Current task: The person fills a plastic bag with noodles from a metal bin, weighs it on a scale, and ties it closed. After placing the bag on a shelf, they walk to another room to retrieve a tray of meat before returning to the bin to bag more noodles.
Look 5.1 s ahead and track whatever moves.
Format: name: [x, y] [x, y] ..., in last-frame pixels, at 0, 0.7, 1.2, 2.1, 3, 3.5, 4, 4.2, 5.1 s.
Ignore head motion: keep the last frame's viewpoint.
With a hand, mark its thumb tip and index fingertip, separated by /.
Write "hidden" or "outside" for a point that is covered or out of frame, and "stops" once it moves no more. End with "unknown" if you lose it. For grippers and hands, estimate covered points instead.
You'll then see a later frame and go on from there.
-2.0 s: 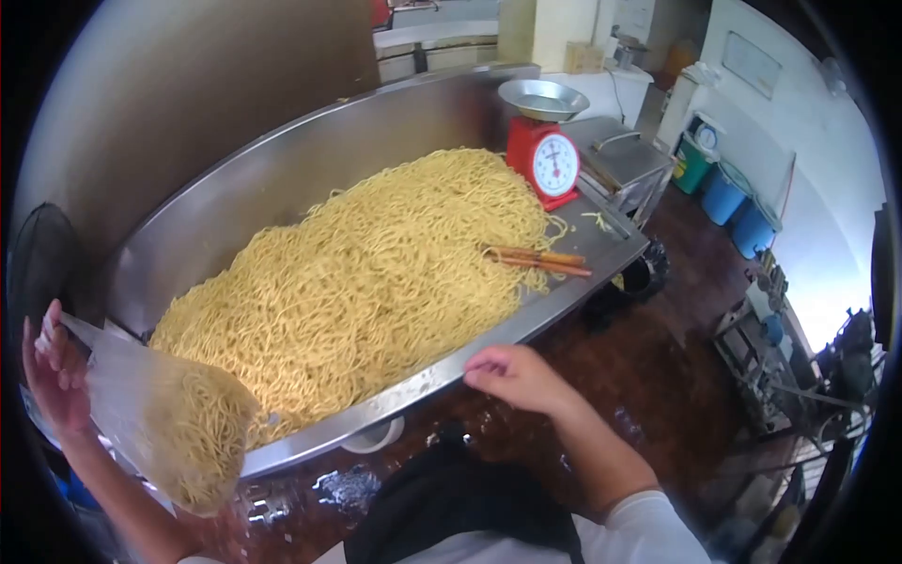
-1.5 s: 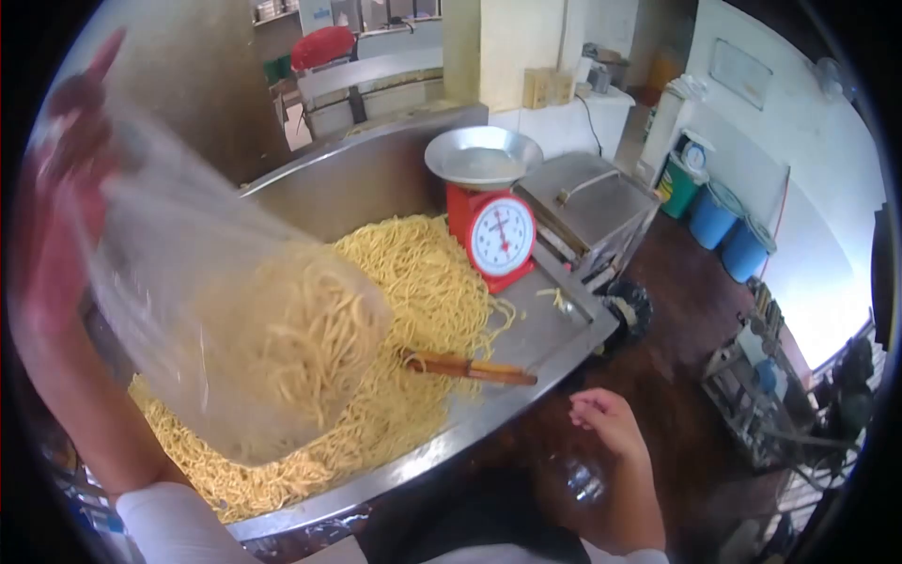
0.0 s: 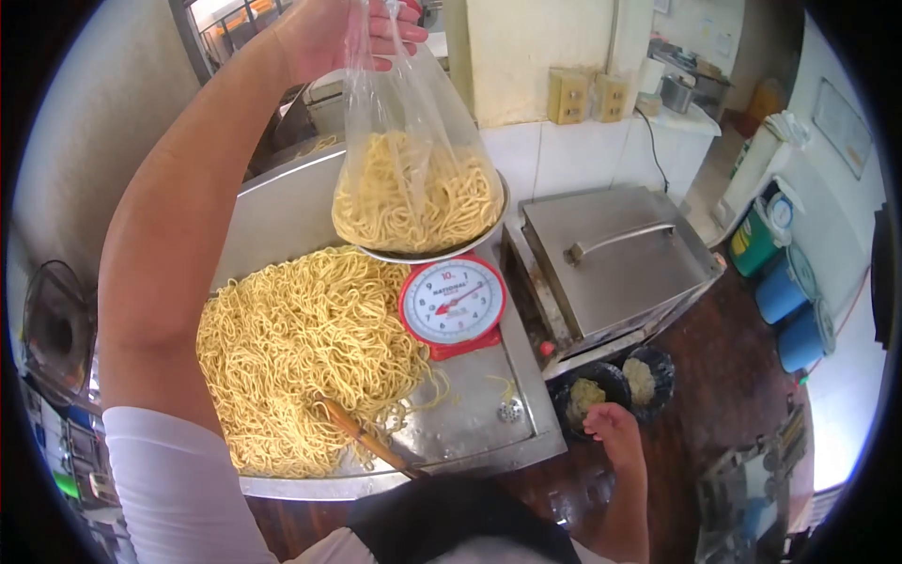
clear plastic bag of noodles: [417, 190] [401, 202] [415, 214] [435, 197] [472, 199] [486, 200] [432, 198] [441, 195] [441, 195]
handful of yellow noodles: hidden hidden hidden [392, 80] [114, 278] [86, 322] [142, 336] [138, 332] [95, 364]
left hand: outside/[415, 13] [289, 99]/[291, 105] [370, 167]/[373, 169] [423, 98]/[425, 103] unknown
right hand: [593, 413]/[591, 410] [337, 134]/[354, 136] [415, 176]/[408, 163] [388, 79]/[386, 66] unknown

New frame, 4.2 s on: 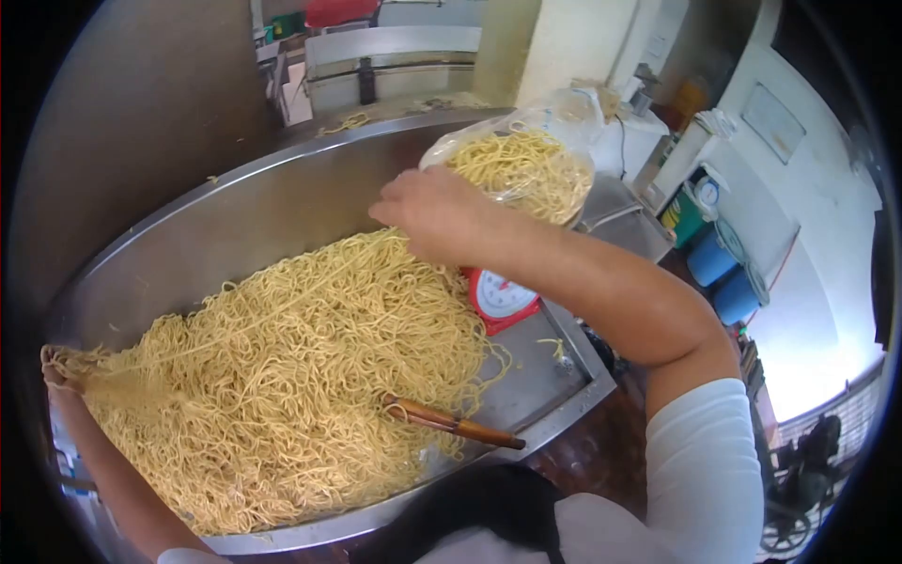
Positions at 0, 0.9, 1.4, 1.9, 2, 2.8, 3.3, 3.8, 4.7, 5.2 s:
clear plastic bag of noodles: [521, 172] [521, 172] [517, 171] [492, 178] [488, 177] [508, 182] [517, 184] [505, 178] [527, 155] [406, 503]
handful of yellow noodles: [106, 372] [58, 426] hidden hidden hidden hidden hidden hidden hidden hidden
left hand: [47, 338]/[50, 340] [43, 400]/[47, 398] [167, 365]/[155, 346] [488, 238]/[454, 233] [497, 235]/[476, 241] [561, 115]/[556, 108] [544, 148]/[536, 145] [490, 113]/[455, 93] unknown
right hand: [410, 225]/[390, 202] [385, 127]/[398, 133] [446, 221]/[445, 219] [545, 117]/[537, 116] [562, 125]/[555, 124] [611, 103]/[599, 87] [609, 108]/[592, 88] [580, 160]/[577, 147] outside [467, 421]/[421, 396]

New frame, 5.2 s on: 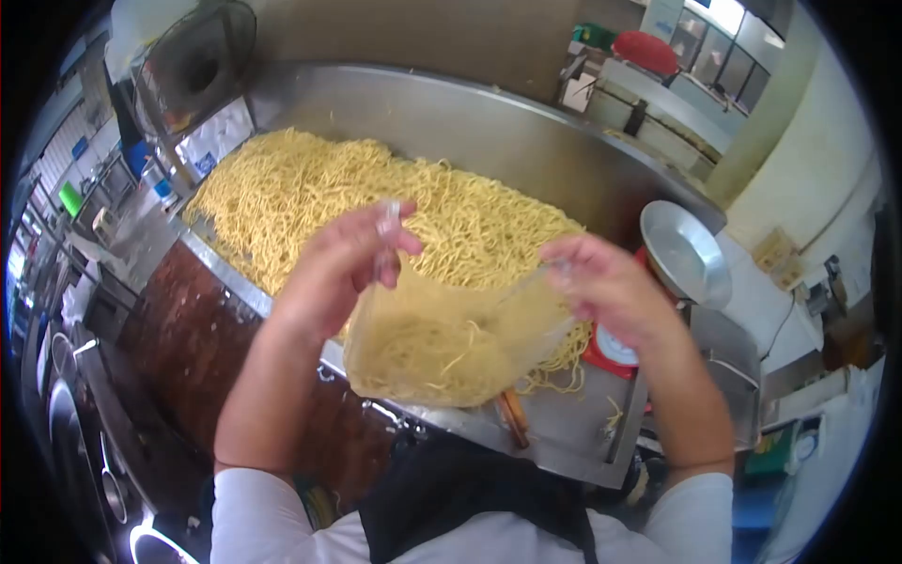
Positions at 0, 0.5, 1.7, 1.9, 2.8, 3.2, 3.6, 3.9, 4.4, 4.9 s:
clear plastic bag of noodles: [440, 345] [390, 356] [397, 376] [400, 367] [412, 368] [411, 368] [404, 366] stops
left hand: [384, 209]/[409, 205] [326, 311]/[363, 275] [421, 360]/[423, 325] [421, 344]/[423, 333] [410, 348]/[403, 340] [428, 325]/[418, 307] [420, 342]/[416, 321] [419, 345]/[423, 326] [426, 345]/[420, 328] [429, 348]/[425, 330]
right hand: [565, 274]/[550, 249] [445, 393]/[432, 377] [450, 397]/[441, 342] [492, 387]/[522, 314] [423, 340]/[427, 328] [412, 307]/[406, 305] [422, 310]/[417, 315] [436, 364]/[435, 368] [409, 339]/[402, 358] [409, 360]/[407, 354]

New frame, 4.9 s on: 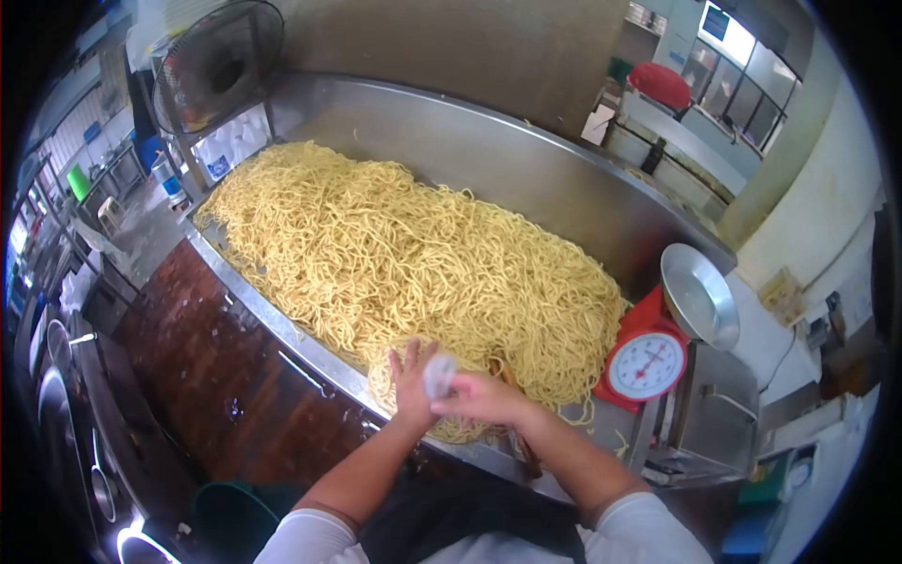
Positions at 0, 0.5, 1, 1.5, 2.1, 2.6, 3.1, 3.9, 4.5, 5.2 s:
left hand: [452, 381]/[449, 363] [450, 381]/[450, 362] [437, 391]/[425, 393] [432, 378]/[431, 360] [424, 384]/[424, 377] [436, 383]/[435, 388] [436, 375]/[431, 381] [443, 385]/[442, 381] stops
right hand: [439, 395]/[433, 388] [442, 387]/[437, 385] [429, 413]/[439, 422] [446, 363]/[440, 362] [435, 385]/[437, 356] [441, 386]/[445, 385] [438, 390]/[444, 394] [457, 373]/[453, 382] [443, 388]/[449, 378] [445, 378]/[445, 376]

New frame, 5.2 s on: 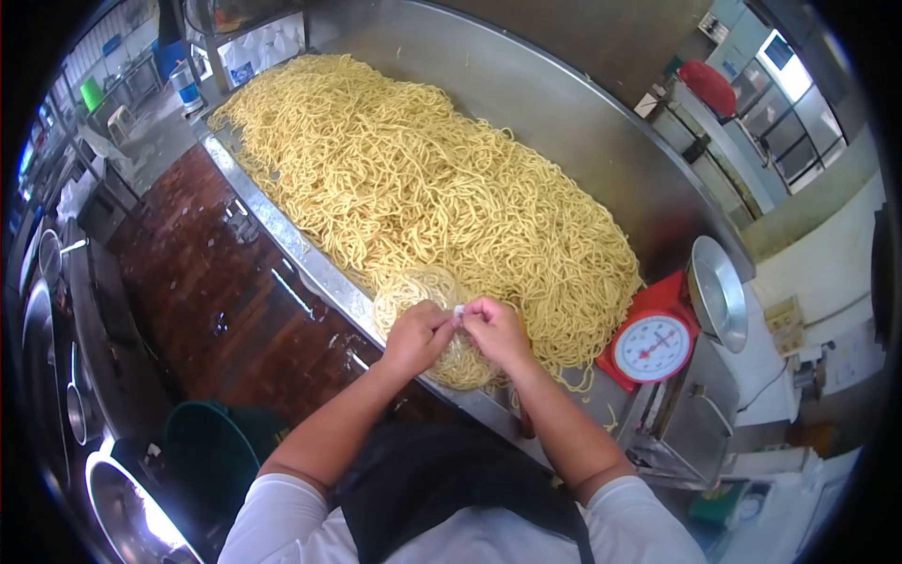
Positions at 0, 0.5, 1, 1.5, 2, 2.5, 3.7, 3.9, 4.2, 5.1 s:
right hand: [462, 314]/[462, 312] [462, 313]/[461, 313] [466, 315]/[464, 311] [462, 313]/[467, 312] [463, 313]/[465, 317] [469, 298]/[470, 316] [474, 304]/[472, 317] [478, 319]/[480, 333] [469, 335]/[475, 337] [472, 305]/[471, 305]

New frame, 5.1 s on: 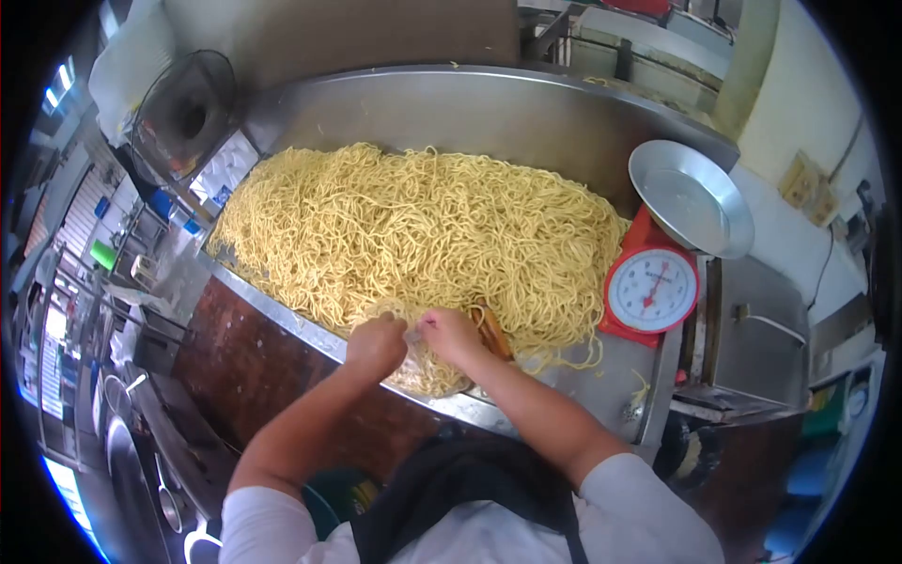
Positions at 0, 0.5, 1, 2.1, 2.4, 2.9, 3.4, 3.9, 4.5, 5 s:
clear plastic bag of noodles: [411, 350] [401, 350] [402, 351] [390, 351] [392, 350] [392, 352] [390, 354] [390, 353] [386, 355] [383, 357]
right hand: [417, 323]/[423, 323] [399, 334]/[397, 331] [406, 336]/[410, 332] [402, 344]/[410, 343] [412, 339]/[419, 338] [405, 344]/[412, 342] [406, 339]/[411, 338] [410, 337]/[409, 340] [401, 335]/[406, 345] [392, 342]/[408, 336]

